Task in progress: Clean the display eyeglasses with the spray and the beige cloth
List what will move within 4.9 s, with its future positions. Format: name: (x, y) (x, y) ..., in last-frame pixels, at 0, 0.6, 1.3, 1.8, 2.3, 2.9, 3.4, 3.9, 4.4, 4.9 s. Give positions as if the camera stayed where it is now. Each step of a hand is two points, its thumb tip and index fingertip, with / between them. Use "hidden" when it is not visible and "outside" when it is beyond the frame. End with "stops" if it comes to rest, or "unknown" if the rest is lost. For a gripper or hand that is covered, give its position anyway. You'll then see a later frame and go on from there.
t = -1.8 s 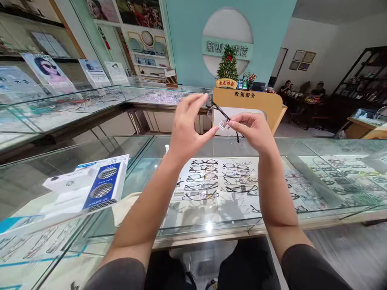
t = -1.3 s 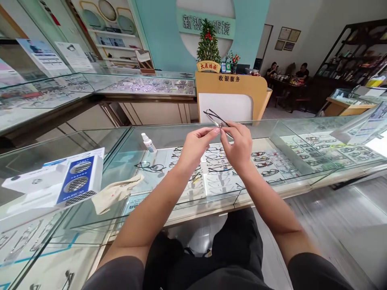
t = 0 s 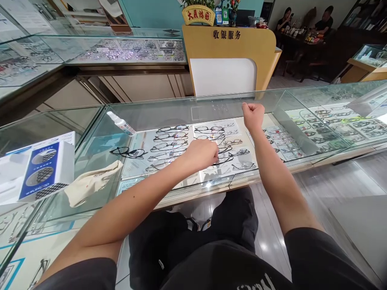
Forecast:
thin dark-rimmed eyeglasses: hidden hidden (215, 143) (173, 105) (144, 107) (155, 110) (156, 108) (161, 109) (124, 93) (159, 111)
left hand: (215, 161)/(214, 163) (213, 152)/(212, 155) (211, 143)/(213, 144) (174, 105)/(171, 110) (138, 105)/(145, 111) (151, 111)/(154, 115) (150, 111)/(154, 114) (151, 111)/(155, 114) (124, 101)/(132, 108) (156, 116)/(160, 121)
right hand: (244, 105)/(252, 114) (241, 106)/(249, 114) (240, 106)/(249, 114) (244, 104)/(253, 114) (155, 109)/(181, 121) (158, 116)/(168, 120) (187, 95)/(190, 88) (169, 119)/(167, 110) (172, 117)/(173, 119) (156, 127)/(155, 121)

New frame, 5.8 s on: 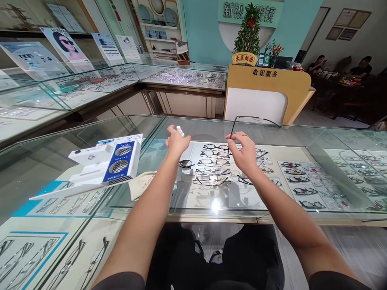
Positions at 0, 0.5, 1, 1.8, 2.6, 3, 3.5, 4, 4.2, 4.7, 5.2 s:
thin dark-rimmed eyeglasses: (234, 135) (242, 127) (236, 131) (225, 134) (238, 128) (239, 128) (237, 130) (236, 131) (235, 131) (238, 133) (235, 135)
small white spray bottle: (181, 134) (193, 127) (199, 136) (210, 139) (219, 146) (205, 133) (184, 131) (179, 134) stops
beige cleaning cloth: (140, 185) (140, 185) (140, 185) (140, 185) (140, 185) (140, 185) (140, 185) (140, 185) (140, 185) (162, 176) (157, 177)
left hand: (190, 138)/(178, 125) (198, 126)/(196, 124) (185, 113)/(198, 143) (212, 129)/(214, 145) (225, 141)/(217, 153) (215, 132)/(210, 140) (189, 138)/(188, 133) (183, 142)/(181, 135) (186, 141)/(176, 129) (159, 174)/(156, 172) (158, 167)/(153, 179)
right hand: (230, 140)/(227, 142) (239, 133)/(236, 139) (232, 137)/(231, 144) (224, 142)/(221, 151) (235, 133)/(230, 138) (236, 133)/(230, 137) (235, 134)/(231, 140) (234, 135)/(231, 141) (234, 135)/(230, 141) (236, 136)/(234, 140) (233, 139)/(233, 145)

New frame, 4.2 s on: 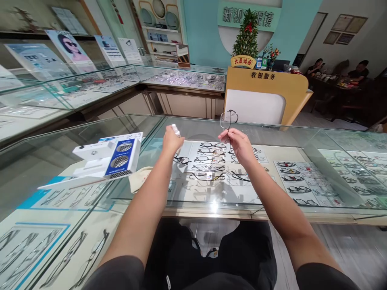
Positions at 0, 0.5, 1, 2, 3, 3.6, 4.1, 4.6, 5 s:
thin dark-rimmed eyeglasses: (229, 129) (231, 131) (228, 132) (229, 131) (219, 137) (216, 140) (217, 140) (213, 142) (218, 139)
beige cleaning cloth: (138, 179) (159, 173) (154, 174) (180, 145) (203, 127) (207, 131) (209, 130) (204, 133) (209, 133)
left hand: (184, 139)/(176, 128) (158, 169)/(156, 167) (158, 163)/(153, 174) (180, 146)/(182, 130) (209, 139)/(210, 121) (215, 135)/(215, 134) (216, 135)/(216, 133) (206, 125)/(213, 137) (216, 133)/(213, 134)
right hand: (228, 133)/(224, 138) (229, 134)/(227, 138) (227, 137)/(226, 142) (228, 137)/(225, 143) (221, 144)/(218, 152) (215, 146)/(217, 156) (215, 145)/(214, 153) (212, 147)/(211, 155) (217, 141)/(215, 150)

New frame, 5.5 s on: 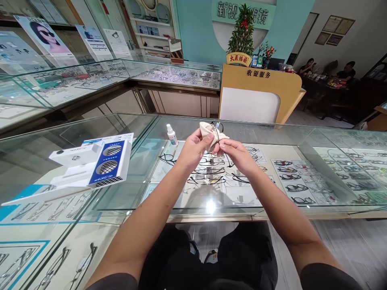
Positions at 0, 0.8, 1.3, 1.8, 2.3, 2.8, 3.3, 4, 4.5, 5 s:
thin dark-rimmed eyeglasses: (218, 141) (217, 143) (217, 143) (230, 135) (227, 133) (225, 135) (226, 135) (226, 135) (223, 137) (226, 136)
beige cleaning cloth: (212, 135) (213, 136) (214, 138) (208, 137) (218, 149) (219, 150) (216, 148) (217, 147) (214, 151) (223, 151)
left hand: (215, 134)/(212, 134) (218, 141)/(214, 137) (218, 141)/(214, 138) (202, 124)/(208, 134) (225, 142)/(223, 152) (227, 143)/(225, 142) (221, 137)/(223, 140) (226, 141)/(225, 142) (218, 134)/(223, 141) (225, 146)/(224, 150)
right hand: (218, 144)/(215, 154) (217, 146)/(214, 155) (217, 146)/(215, 155) (229, 138)/(223, 145) (227, 136)/(219, 140) (223, 137)/(216, 138) (224, 138)/(222, 140) (224, 136)/(220, 138) (222, 138)/(220, 142) (224, 137)/(221, 139)

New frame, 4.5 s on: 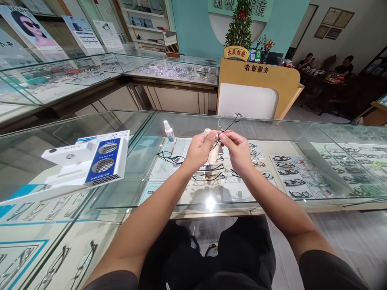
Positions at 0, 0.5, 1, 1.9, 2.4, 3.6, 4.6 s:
thin dark-rimmed eyeglasses: (221, 133) (224, 131) (224, 130) (240, 122) (240, 122) (234, 123) (221, 78)
beige cleaning cloth: (212, 147) (221, 147) (221, 148) (165, 154) (120, 183) stops
left hand: (216, 130)/(221, 137) (224, 142)/(223, 146) (226, 143)/(223, 139) (171, 141)/(165, 154) (134, 169)/(137, 160) (230, 130)/(218, 111) (209, 77)/(186, 60)
right hand: (220, 134)/(219, 138) (222, 133)/(219, 134) (224, 132)/(220, 134) (247, 121)/(243, 125) (247, 122)/(244, 128) (242, 128)/(237, 125) (233, 81)/(254, 69)

